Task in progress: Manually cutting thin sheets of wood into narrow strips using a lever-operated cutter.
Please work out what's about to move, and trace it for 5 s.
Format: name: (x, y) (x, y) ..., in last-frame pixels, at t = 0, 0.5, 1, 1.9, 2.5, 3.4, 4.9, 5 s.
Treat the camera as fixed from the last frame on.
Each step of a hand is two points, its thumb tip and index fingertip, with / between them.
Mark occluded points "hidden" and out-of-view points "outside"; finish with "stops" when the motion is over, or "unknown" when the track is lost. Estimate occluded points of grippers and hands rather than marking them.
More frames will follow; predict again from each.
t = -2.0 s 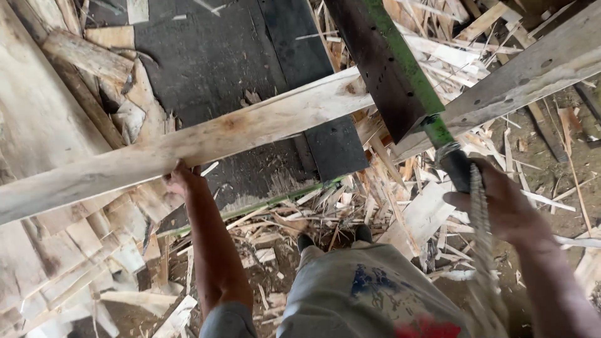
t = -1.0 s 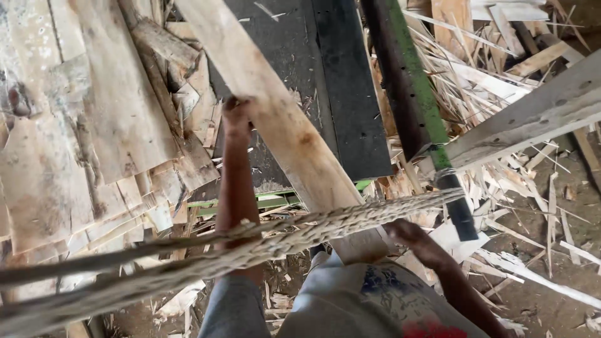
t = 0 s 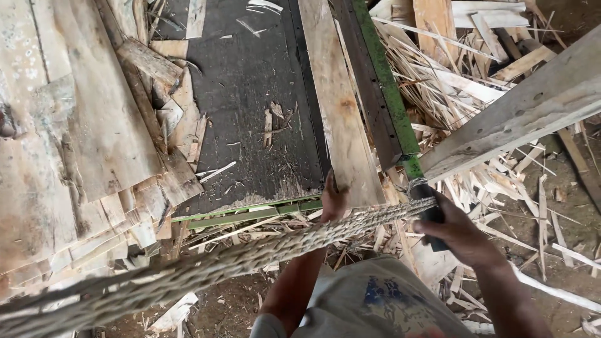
narrow wood strip with orange knot: (335, 96) (328, 87) (327, 99) (306, 105) (262, 146) (230, 148) hidden hidden
green cutter lever with blade: (380, 92) (362, 94) (350, 109) (325, 113) (230, 215) stops
left hand: (347, 187)/(330, 168) (339, 168)/(322, 148) (334, 166)/(320, 148) (300, 197)/(309, 193) (278, 223)/(280, 217) (259, 237)/(257, 223) (94, 298)/(103, 286) (105, 295)/(109, 283)
right hand: (416, 218)/(413, 189) (394, 218)/(403, 196) (380, 224)/(388, 209) (410, 224)/(410, 221) (305, 215)/(301, 214) (382, 281)/(393, 266) (176, 292)/(179, 281) (175, 278)/(179, 265)

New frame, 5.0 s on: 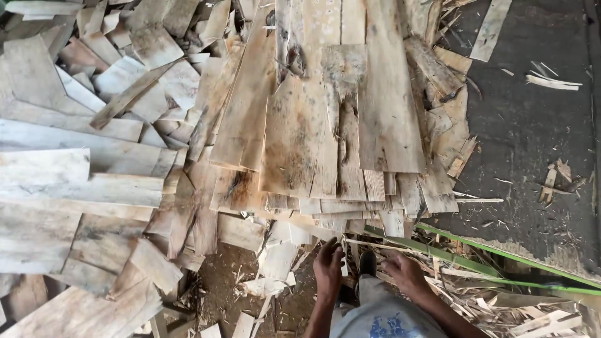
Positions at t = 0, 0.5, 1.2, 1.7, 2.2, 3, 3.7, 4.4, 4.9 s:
wide thin wood sheet: (388, 83) (387, 87) (397, 79) (439, 89) (433, 100) (432, 103) (461, 132) (502, 109) outside
left hand: (340, 248)/(335, 238) (312, 181)/(301, 169) (307, 169)/(284, 159) (316, 170)/(285, 158) (320, 172)/(296, 157) (362, 184)/(347, 160) (370, 187)/(360, 165) (436, 210)/(440, 184) (598, 244)/outside
right hand: (384, 264)/(384, 253) (359, 188)/(372, 160) (384, 168)/(388, 150) (452, 157)/(449, 164) (451, 163)/(453, 163) (460, 155)/(460, 157) (515, 186)/(516, 193) (573, 157)/(570, 175) outside

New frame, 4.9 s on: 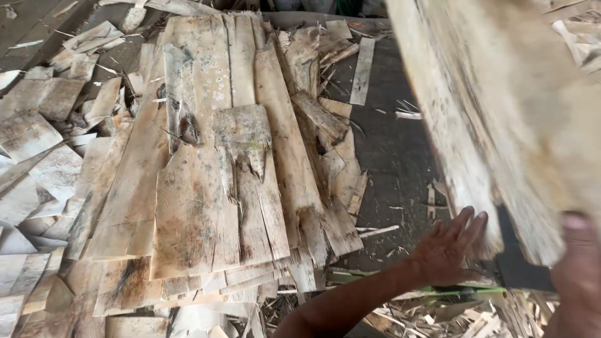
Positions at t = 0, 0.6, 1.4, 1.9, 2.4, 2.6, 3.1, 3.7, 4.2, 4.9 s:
wide thin wood sheet: (507, 122) (359, 191) (363, 224) (376, 226) (434, 213) (431, 209) (425, 208) (424, 208) (421, 210) (430, 210)
left hand: (483, 278)/(482, 214) (291, 296)/(318, 291) outside/(312, 337) (340, 322)/(331, 309) (391, 320)/(376, 309) (403, 321)/(391, 308) (400, 335)/(382, 323) (398, 323)/(383, 311) (397, 311)/(384, 302) (416, 310)/(407, 303)
right hand: (530, 216)/(547, 219) outside/(339, 317) (461, 321)/(456, 304) (468, 319)/(477, 299) outside/(523, 325) (528, 334)/(518, 325) (518, 324)/(507, 314) outside/(508, 330) outside/(511, 335) outside/(512, 326)

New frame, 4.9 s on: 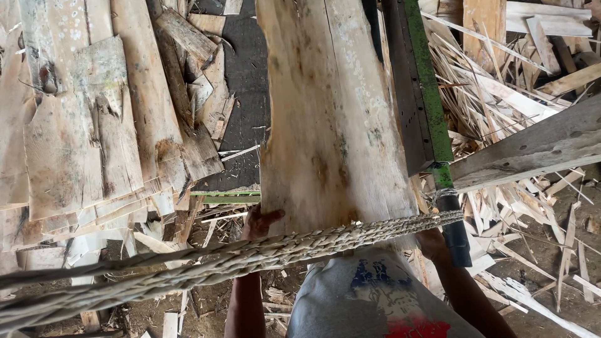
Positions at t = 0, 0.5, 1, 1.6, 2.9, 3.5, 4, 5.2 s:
wide thin wood sheet: (331, 122) (334, 118) (327, 127) (336, 115) (317, 109) (319, 104) (321, 102) (314, 117)
left hand: (280, 211)/(280, 206) (278, 203)/(275, 191) (275, 207)/(272, 194) (282, 190)/(275, 180) (335, 129)/(331, 115) (343, 117)/(342, 103) (340, 117)/(341, 102) (299, 190)/(271, 179)
right hand: (418, 233)/(412, 224) (412, 239)/(407, 227) (406, 236)/(404, 226) (407, 224)/(399, 209) (366, 197)/(375, 203) (360, 166)/(370, 172) (359, 155)/(368, 153) (368, 165)/(382, 158)

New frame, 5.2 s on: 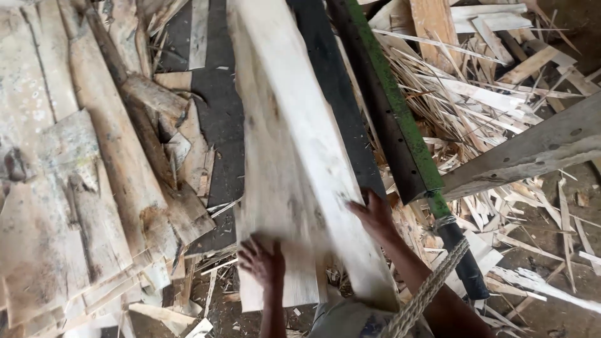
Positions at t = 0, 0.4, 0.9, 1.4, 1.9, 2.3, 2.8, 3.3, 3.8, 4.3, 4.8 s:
green cutter lever with blade: (390, 108) (390, 108) (390, 108) (390, 108) (382, 110) (374, 116) (369, 127) (378, 121) (380, 114) (388, 109) (390, 111)
wide thin wood sheet: (277, 178) (271, 194) (237, 207) stops
narrow pale wood strip with grey spots: (315, 141) (328, 153) (337, 136) (343, 141) (340, 137) (339, 131) (341, 131) (309, 131) (305, 121) (328, 123) (332, 122)
left hand: (282, 237)/(251, 231) (250, 264)/(245, 262) (251, 260)/(234, 258) (356, 247)/(351, 231) (356, 224)/(344, 211) (352, 216)/(346, 204) (351, 201)/(344, 193) (307, 218)/(304, 208) (333, 247)/(317, 221) (347, 237)/(342, 224) (363, 232)/(347, 209)
right hand: (346, 205)/(358, 191) (379, 263)/(385, 250) (377, 237)/(379, 220) (456, 248)/(431, 229) (437, 265)/(434, 237) (418, 259)/(423, 235) (403, 255)/(410, 241) (421, 256)/(427, 241) (426, 256)/(433, 242) (433, 257)/(438, 237) (446, 262)/(443, 236)

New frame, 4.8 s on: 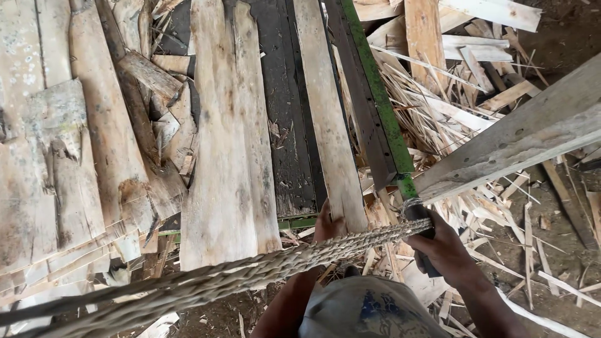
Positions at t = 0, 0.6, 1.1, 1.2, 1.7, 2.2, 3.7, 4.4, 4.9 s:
green cutter lever with blade: (374, 99) (369, 113) (366, 122) (359, 125) (361, 124) (383, 123) (389, 103) stops
narrow pale wood strip with grey spots: (325, 113) (332, 122) (330, 129) (327, 128) (330, 121) (330, 122) (336, 132) (323, 124) (205, 151)
left hand: (342, 218)/(330, 197) (344, 211)/(331, 191) (342, 208)/(327, 191) (341, 204)/(328, 192) (340, 201)/(331, 192) (338, 207)/(333, 197) (352, 225)/(350, 224) (341, 153)/(338, 151) (246, 164)/(244, 161)
right hand: (408, 238)/(409, 218) (395, 237)/(402, 216) (401, 240)/(404, 218) (394, 242)/(399, 223) (390, 244)/(396, 229) (416, 239)/(414, 222) (402, 265)/(402, 259) (389, 272)/(388, 260) (424, 216)/(417, 206)

